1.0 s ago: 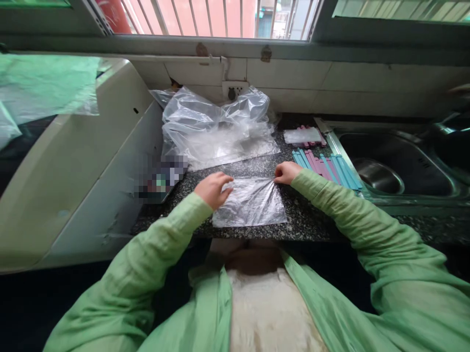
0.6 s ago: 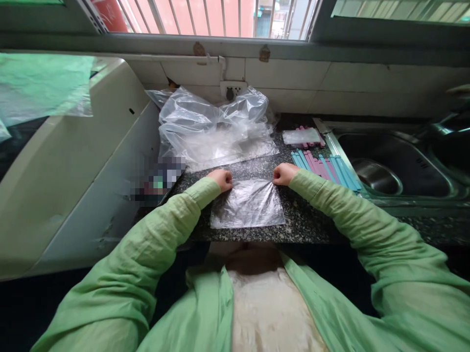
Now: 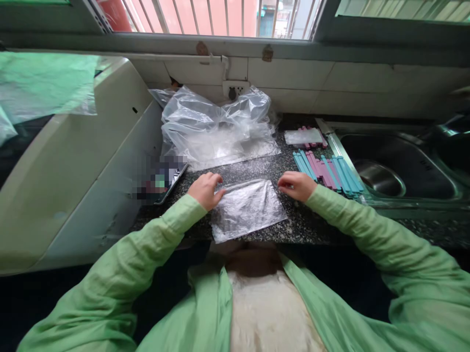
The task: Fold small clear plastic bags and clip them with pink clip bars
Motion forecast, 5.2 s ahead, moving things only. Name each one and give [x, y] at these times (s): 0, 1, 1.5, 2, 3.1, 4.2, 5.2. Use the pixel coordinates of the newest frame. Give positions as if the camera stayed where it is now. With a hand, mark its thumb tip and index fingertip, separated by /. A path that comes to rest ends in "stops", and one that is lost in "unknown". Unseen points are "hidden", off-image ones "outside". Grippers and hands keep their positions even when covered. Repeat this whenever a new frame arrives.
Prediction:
small clear plastic bag: [248, 209] [245, 212] [243, 206] [254, 181] [249, 199] [237, 218] [230, 198]
left hand: [225, 192]/[222, 188] [222, 238]/[226, 238] [219, 224]/[223, 223] [220, 168]/[219, 172] [249, 232]/[250, 229] [216, 244]/[216, 229] [214, 214]/[210, 224]
right hand: [279, 187]/[279, 188] [274, 240]/[273, 227] [272, 214]/[270, 212] [285, 166]/[288, 169] [255, 228]/[257, 229] [260, 206]/[256, 207] [252, 192]/[259, 197]

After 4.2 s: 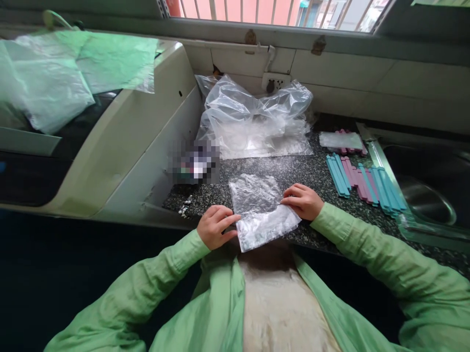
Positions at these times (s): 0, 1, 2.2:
small clear plastic bag: [261, 210] [255, 190] [256, 186]
left hand: [239, 231]/[240, 217] [238, 202]/[233, 211] [241, 207]/[241, 207]
right hand: [285, 203]/[279, 203] [278, 188]/[284, 195] [280, 188]/[285, 193]

